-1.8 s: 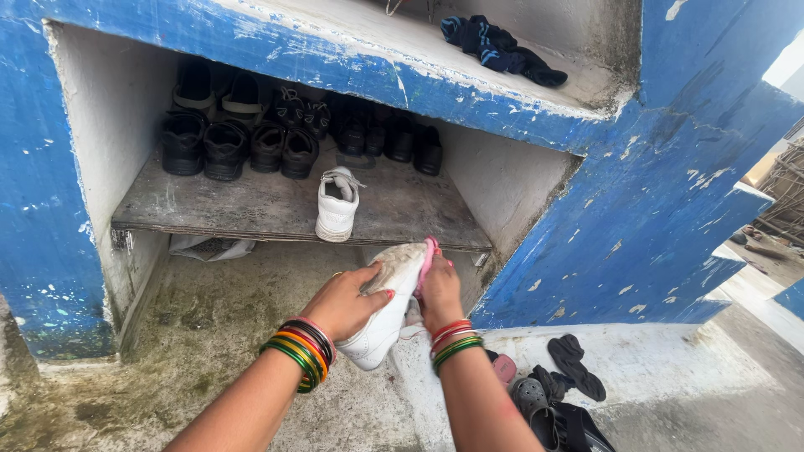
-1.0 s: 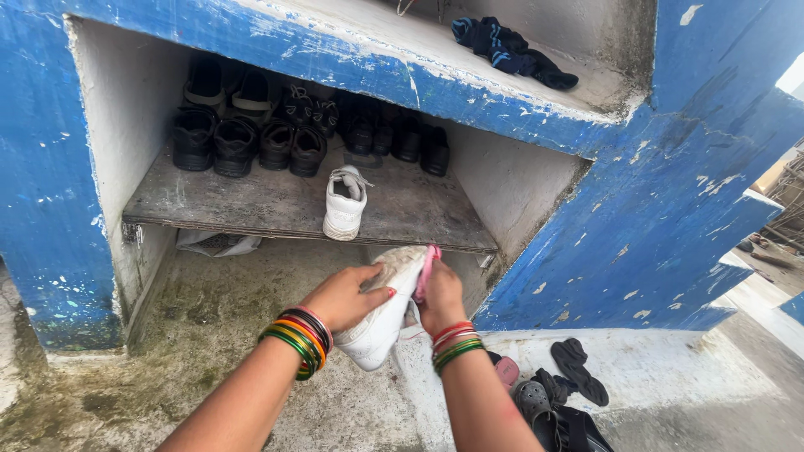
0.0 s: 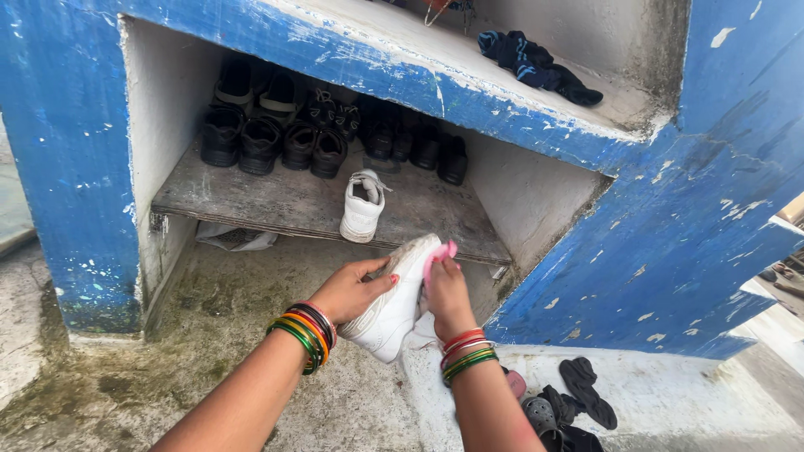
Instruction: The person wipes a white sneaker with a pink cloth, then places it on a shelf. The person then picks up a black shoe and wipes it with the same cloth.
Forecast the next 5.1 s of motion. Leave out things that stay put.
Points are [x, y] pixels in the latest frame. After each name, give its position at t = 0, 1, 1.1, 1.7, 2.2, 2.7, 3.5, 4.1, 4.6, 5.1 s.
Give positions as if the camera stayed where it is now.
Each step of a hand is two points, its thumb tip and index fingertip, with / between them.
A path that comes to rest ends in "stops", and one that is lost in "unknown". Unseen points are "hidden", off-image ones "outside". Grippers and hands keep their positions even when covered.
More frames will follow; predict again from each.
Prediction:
white sneaker: [394, 301] [382, 300] [375, 296] [366, 269] [391, 300] [392, 300] [382, 301] [359, 281] [388, 315] [383, 303]
pink cloth: [440, 259] [422, 257] [411, 258] [424, 284] [437, 247] [443, 252] [420, 254] [380, 292] [407, 240] [419, 240]
left hand: [394, 280]/[390, 262] [387, 278]/[374, 258] [383, 272]/[367, 255] [354, 250]/[364, 252] [380, 275]/[398, 281] [385, 275]/[395, 279] [377, 275]/[381, 271] [350, 259]/[361, 262] [385, 280]/[396, 296] [376, 271]/[390, 284]
right hand: [432, 261]/[427, 249] [407, 268]/[411, 255] [395, 275]/[402, 264] [430, 303]/[424, 288] [436, 261]/[437, 241] [428, 257]/[422, 256] [402, 271]/[407, 265] [410, 299]/[389, 296] [417, 260]/[411, 241] [420, 267]/[417, 240]

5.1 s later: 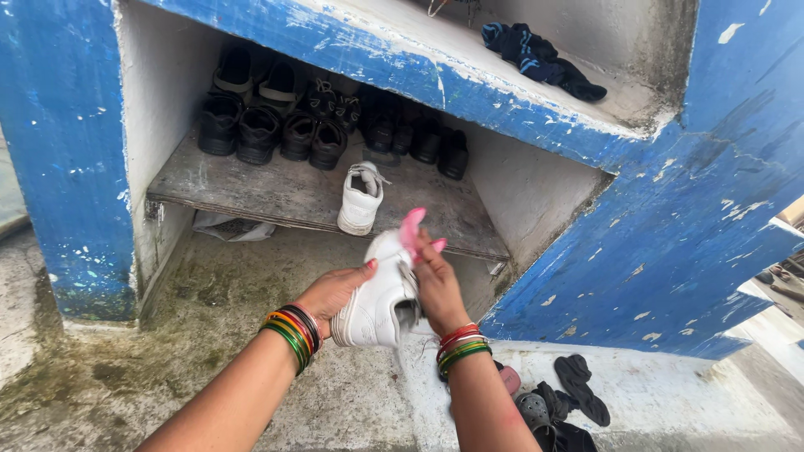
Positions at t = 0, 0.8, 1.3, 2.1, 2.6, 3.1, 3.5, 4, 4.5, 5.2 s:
white sneaker: [379, 295] [398, 299] [353, 258] [346, 260] [334, 242] [317, 242] [318, 257] [340, 259] [338, 240] [355, 249]
pink cloth: [416, 232] [448, 230] [396, 238] [378, 223] [383, 251] [352, 242] [358, 244] [373, 245] [417, 233] [402, 229]
left hand: [373, 263]/[386, 276] [376, 271]/[401, 286] [328, 243]/[356, 243] [323, 255]/[355, 244] [302, 240]/[331, 232] [350, 251]/[359, 264] [335, 246]/[356, 255] [321, 257]/[355, 252] [307, 241]/[341, 241] [334, 247]/[363, 246]
right hand: [416, 260]/[414, 232] [457, 237]/[455, 216] [385, 261]/[383, 239] [384, 248]/[364, 243] [366, 266]/[372, 274] [351, 259]/[347, 245] [354, 269]/[354, 259] [376, 268]/[382, 249] [418, 240]/[417, 235] [411, 241]/[387, 248]

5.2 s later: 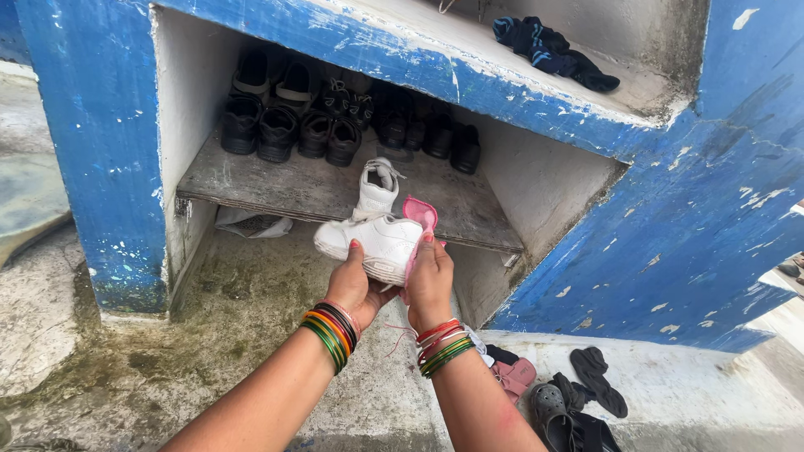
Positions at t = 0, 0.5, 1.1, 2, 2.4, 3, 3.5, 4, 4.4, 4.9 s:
white sneaker: [374, 244] [391, 250] [401, 262] [401, 313] [407, 311] [390, 302] [361, 253] [353, 249] [395, 283] [403, 288]
pink cloth: [420, 223] [422, 228] [465, 256] [427, 230] [482, 277] [429, 245] [368, 259] [444, 291] [465, 249] [454, 225]
left hand: [354, 242]/[382, 240] [363, 247]/[398, 254] [390, 242]/[393, 240] [404, 280]/[395, 268] [404, 288]/[407, 277] [397, 272]/[398, 256] [355, 247]/[365, 240] [325, 240]/[341, 242] [368, 260]/[396, 273] [377, 265]/[405, 284]
right hand: [429, 235]/[405, 242] [432, 236]/[412, 233] [472, 243]/[464, 238] [432, 256]/[433, 243] [497, 268]/[492, 262] [419, 248]/[442, 233] [377, 298]/[365, 265] [462, 287]/[453, 285] [478, 249]/[468, 237] [458, 245]/[447, 229]

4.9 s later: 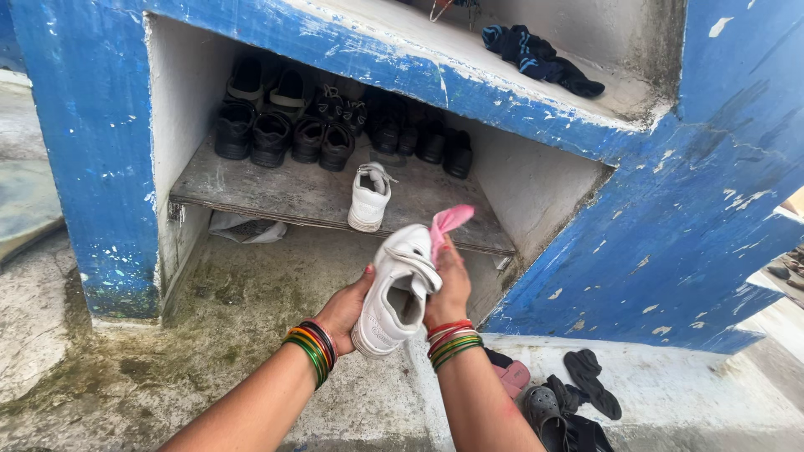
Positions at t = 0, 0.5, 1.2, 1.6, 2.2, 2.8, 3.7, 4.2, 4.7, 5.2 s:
white sneaker: [396, 289] [356, 259] [346, 247] [344, 244] [441, 222] [479, 221] [340, 195] [302, 187] [326, 215] [324, 208]
pink cloth: [446, 227] [393, 241] [371, 227] [389, 249] [511, 223] [659, 188] [372, 264] [303, 330] hidden hidden
left hand: [370, 266]/[398, 285] [326, 246]/[355, 242] [329, 239]/[350, 238] [306, 222]/[343, 218] [428, 187]/[443, 205] [523, 192]/[494, 222] [321, 206]/[312, 168] [298, 187]/[290, 178] [327, 201]/[308, 212] [333, 244]/[299, 173]
right hand: [450, 247]/[439, 231] [386, 263]/[372, 261] [386, 252]/[382, 230] [360, 283]/[379, 245] [517, 224]/[495, 224] [592, 235]/[554, 183] [374, 245]/[371, 250] [357, 222]/[383, 195] [364, 222]/[381, 207] [355, 232]/[377, 206]

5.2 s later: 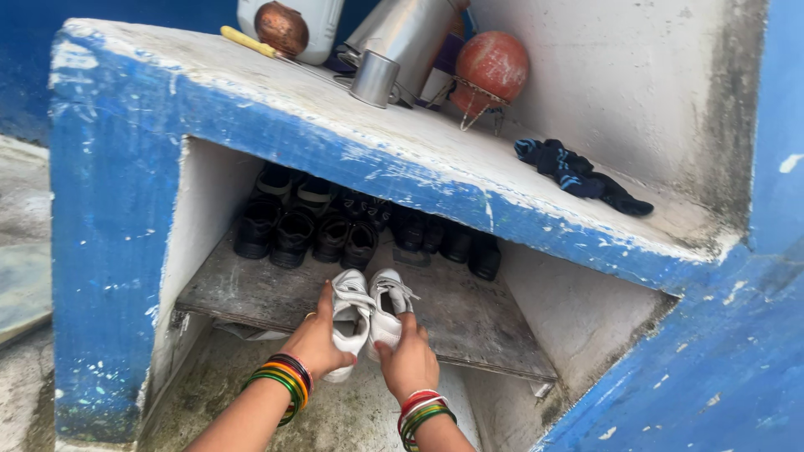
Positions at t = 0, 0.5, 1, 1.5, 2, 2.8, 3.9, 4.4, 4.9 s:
white sneaker: [348, 319] [450, 309] [477, 295] [471, 287] [469, 284] [456, 275] [486, 286] stops
white sneaker: [388, 309] [486, 309] [502, 304] [496, 303] [496, 300] [502, 302] [513, 303] [517, 300] [518, 298]
left hand: [355, 362]/[324, 279] [451, 341]/[440, 309] [478, 320]/[466, 294] [472, 310]/[461, 285] [471, 310]/[459, 289] [456, 294]/[451, 278] [485, 309]/[483, 291] [480, 319]/[474, 285] [479, 319]/[472, 290]
right hand: [379, 347]/[405, 316] [483, 334]/[502, 315] [501, 328]/[511, 305] [498, 322]/[507, 303] [495, 316]/[506, 300] [505, 320]/[512, 309] [513, 319]/[526, 297] stops

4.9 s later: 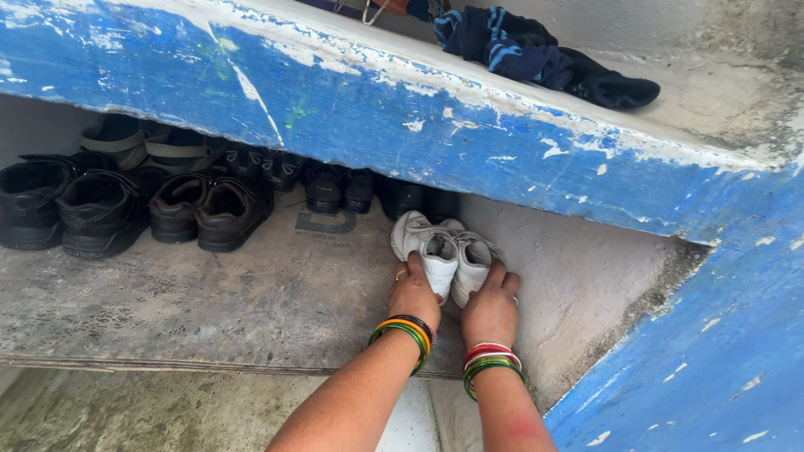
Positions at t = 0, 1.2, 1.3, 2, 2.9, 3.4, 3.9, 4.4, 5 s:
white sneaker: [471, 261] [485, 270] stops
left hand: [422, 296]/[412, 255] [357, 355]/[373, 296] [289, 364]/[322, 289] outside [170, 342]/[167, 265] [156, 313]/[148, 245] [291, 364]/[289, 285] outside outside
right hand: [471, 295]/[497, 266] [381, 348]/[407, 304] [328, 342]/[353, 283] outside [214, 322]/[249, 263] [168, 314]/[191, 247] [309, 363]/[334, 293] outside outside

